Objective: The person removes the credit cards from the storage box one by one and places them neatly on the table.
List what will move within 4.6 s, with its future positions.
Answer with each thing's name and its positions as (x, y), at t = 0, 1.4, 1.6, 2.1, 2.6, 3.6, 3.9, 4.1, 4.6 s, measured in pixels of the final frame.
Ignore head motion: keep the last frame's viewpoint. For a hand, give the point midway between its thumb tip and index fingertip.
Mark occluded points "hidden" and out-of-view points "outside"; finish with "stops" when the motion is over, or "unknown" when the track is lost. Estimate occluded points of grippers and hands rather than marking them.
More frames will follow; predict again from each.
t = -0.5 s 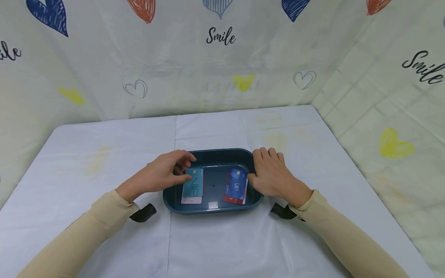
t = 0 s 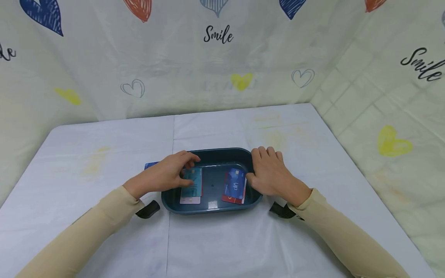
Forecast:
teal VIP card: (192, 183) (195, 183) (196, 183) (198, 185) (198, 188) (200, 189) stops
left hand: (202, 172) (208, 181) (209, 182) (209, 184) (210, 188) (211, 187) (212, 182) stops

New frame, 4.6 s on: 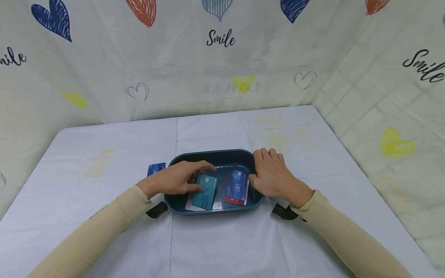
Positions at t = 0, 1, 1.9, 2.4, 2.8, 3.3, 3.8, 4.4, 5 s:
left hand: (216, 180) (211, 188) (212, 184) (212, 183) (212, 185) (210, 191) (211, 190) (210, 189) (210, 185)

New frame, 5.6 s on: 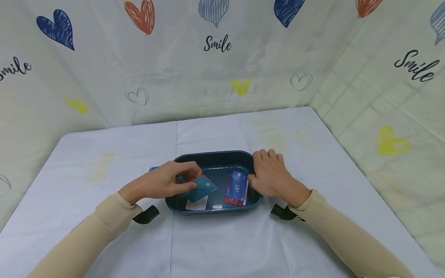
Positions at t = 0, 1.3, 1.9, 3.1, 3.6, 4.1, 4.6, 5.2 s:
teal VIP card: (200, 188) (188, 183) (180, 179) (160, 176) (153, 175) (145, 173) (140, 172) (136, 171)
left hand: (203, 185) (191, 178) (181, 173) (160, 170) (152, 170) (144, 168) (140, 167) (134, 165)

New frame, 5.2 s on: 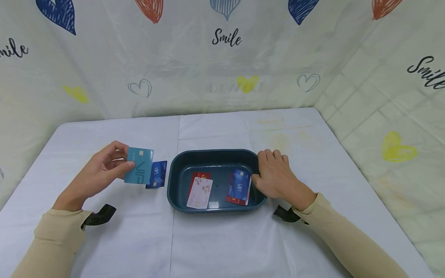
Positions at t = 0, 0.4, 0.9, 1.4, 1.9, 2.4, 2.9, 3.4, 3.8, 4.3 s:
teal VIP card: (139, 166) (137, 166) (134, 165) (134, 166) (133, 169) (133, 171) (134, 173) stops

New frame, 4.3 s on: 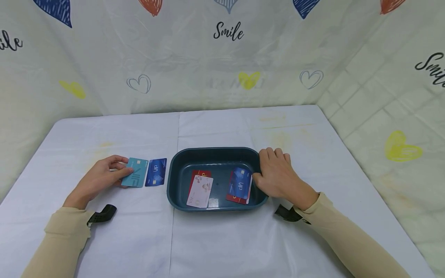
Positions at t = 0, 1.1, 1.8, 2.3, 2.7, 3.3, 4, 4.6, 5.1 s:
left hand: (137, 166) (136, 168) (134, 168) (131, 167) (131, 165) (134, 162) (142, 160) (150, 159) (159, 160)

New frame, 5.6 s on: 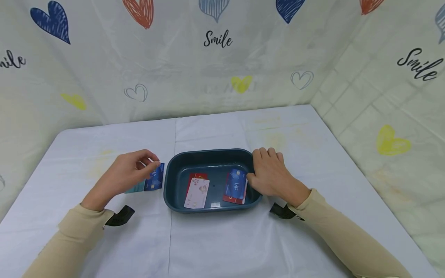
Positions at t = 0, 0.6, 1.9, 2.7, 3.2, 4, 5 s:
left hand: (164, 166) (177, 168) (206, 182) (210, 183) (210, 190) (211, 194) (211, 183)

